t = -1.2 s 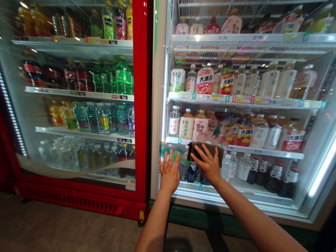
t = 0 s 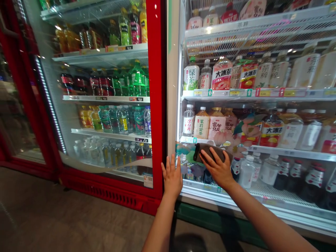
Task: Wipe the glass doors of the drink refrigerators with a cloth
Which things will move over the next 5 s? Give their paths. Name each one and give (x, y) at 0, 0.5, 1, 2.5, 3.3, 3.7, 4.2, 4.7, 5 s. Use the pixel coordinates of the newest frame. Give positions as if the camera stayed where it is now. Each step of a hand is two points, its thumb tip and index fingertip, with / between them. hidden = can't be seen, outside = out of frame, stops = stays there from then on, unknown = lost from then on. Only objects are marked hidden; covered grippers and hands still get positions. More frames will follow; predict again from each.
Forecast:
dark folded cleaning cloth: (211, 155) (197, 165) (183, 163) (192, 144) (223, 131) (229, 136) (255, 140) (262, 153) (275, 146)
left hand: (179, 174)/(179, 158) (170, 174)/(169, 157) (165, 170)/(163, 154) (169, 161)/(165, 146) (194, 161)/(190, 146) (202, 163)/(202, 148) (212, 164)/(211, 148) (228, 168)/(233, 152) (234, 171)/(243, 156)
right hand: (206, 165)/(196, 158) (193, 172)/(183, 168) (181, 171)/(172, 166) (188, 153)/(177, 144) (217, 148)/(211, 135) (225, 152)/(218, 138) (244, 154)/(242, 139) (251, 165)/(250, 149) (262, 163)/(263, 147)

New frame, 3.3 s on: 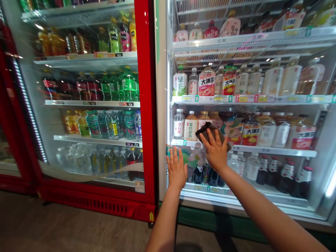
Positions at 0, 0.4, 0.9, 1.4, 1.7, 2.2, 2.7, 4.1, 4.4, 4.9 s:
dark folded cleaning cloth: (209, 134) (214, 138) (236, 141) (243, 152) (253, 146) (268, 152) (274, 154) (319, 150) (323, 149) outside
left hand: (184, 164)/(180, 149) (191, 165)/(191, 150) (201, 165)/(199, 150) (215, 168)/(219, 153) (220, 170)/(227, 156) (228, 171)/(234, 156) (239, 171)/(246, 157) (280, 163)/(296, 153) (293, 161)/(314, 151) (299, 151)/(321, 140)
right hand: (205, 150)/(198, 138) (212, 153)/(205, 141) (228, 155)/(225, 141) (234, 164)/(233, 150) (244, 162)/(244, 147) (256, 164)/(259, 148) (266, 165)/(269, 149) (304, 162)/(314, 147) (314, 163)/(326, 147) (334, 171)/outside

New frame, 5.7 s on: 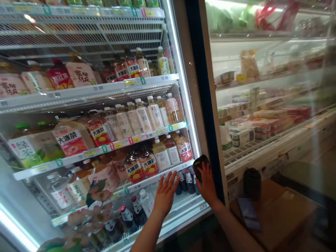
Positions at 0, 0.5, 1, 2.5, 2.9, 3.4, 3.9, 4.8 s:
dark folded cleaning cloth: (202, 168) (199, 169) (201, 166) (173, 169) (168, 172) (159, 173) (151, 175) (137, 197)
left hand: (172, 190)/(180, 177) (173, 193)/(179, 178) (164, 196)/(171, 181) unknown
right hand: (198, 177)/(198, 166) (198, 175)/(197, 163) (199, 173)/(197, 162) (175, 184)/(165, 173) (171, 185)/(158, 177) (161, 187)/(150, 177) (155, 190)/(139, 181) (140, 207)/(122, 203)

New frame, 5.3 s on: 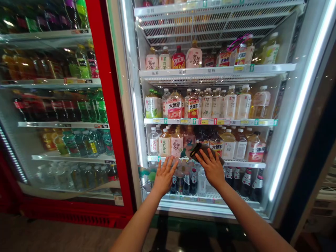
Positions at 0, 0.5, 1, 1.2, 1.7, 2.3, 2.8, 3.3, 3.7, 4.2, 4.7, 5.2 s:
dark folded cleaning cloth: (205, 155) (198, 149) (189, 148) (175, 151) (167, 145) (165, 158) (167, 159) (163, 156) (151, 159) (138, 159) (148, 160) (134, 150)
left hand: (171, 176)/(178, 162) (166, 176)/(172, 160) (162, 176)/(166, 161) (159, 175)/(162, 160) (173, 156)/(171, 144) (172, 164)/(169, 153) (171, 166)/(170, 155) (166, 162)/(165, 151) (157, 163)/(153, 152) (146, 164)/(139, 154) (153, 171)/(152, 160) (144, 158)/(137, 148)
right hand: (203, 165)/(194, 155) (197, 162)/(187, 151) (189, 161)/(180, 151) (171, 162)/(168, 150) (185, 158)/(182, 149) (197, 163)/(185, 155) (197, 164)/(185, 154) (192, 167)/(184, 158) (192, 167)/(185, 158) (181, 172)/(175, 166) stops

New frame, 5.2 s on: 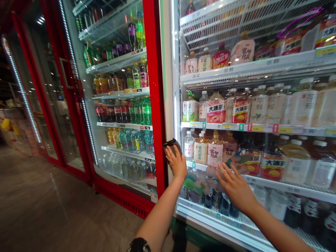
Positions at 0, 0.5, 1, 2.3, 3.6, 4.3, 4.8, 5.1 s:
dark folded cleaning cloth: (173, 149) (181, 148) (197, 153) (237, 139) (290, 153) outside outside outside
left hand: (181, 158)/(175, 147) (188, 157)/(184, 145) (199, 163)/(201, 151) (241, 156)/(247, 143) (281, 162)/(308, 158) outside outside outside
right hand: (222, 183)/(216, 174) (224, 185)/(216, 177) (232, 189)/(225, 182) (262, 196)/(251, 186) outside/(315, 194) outside outside outside

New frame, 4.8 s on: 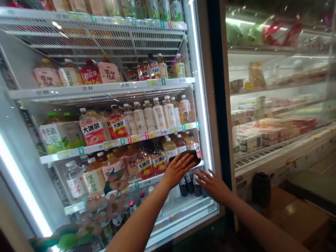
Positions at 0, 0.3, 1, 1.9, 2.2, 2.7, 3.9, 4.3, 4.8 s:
dark folded cleaning cloth: (185, 160) (188, 142) (203, 153) (208, 146) (203, 133) (196, 135) (176, 138) (164, 143) (136, 154)
left hand: (185, 168)/(194, 162) (189, 154)/(197, 144) (204, 161)/(214, 156) (213, 153)/(222, 147) (207, 146)/(215, 136) (202, 146)/(209, 136) (183, 152)/(186, 140) (171, 158)/(171, 146) (151, 165)/(147, 153)
right hand: (209, 184)/(196, 180) (217, 178)/(202, 173) (225, 177)/(211, 169) (229, 178)/(218, 169) (233, 175)/(221, 166) (230, 174)/(219, 166) (211, 171)/(200, 164) (202, 172)/(192, 164) (187, 177)/(177, 168)

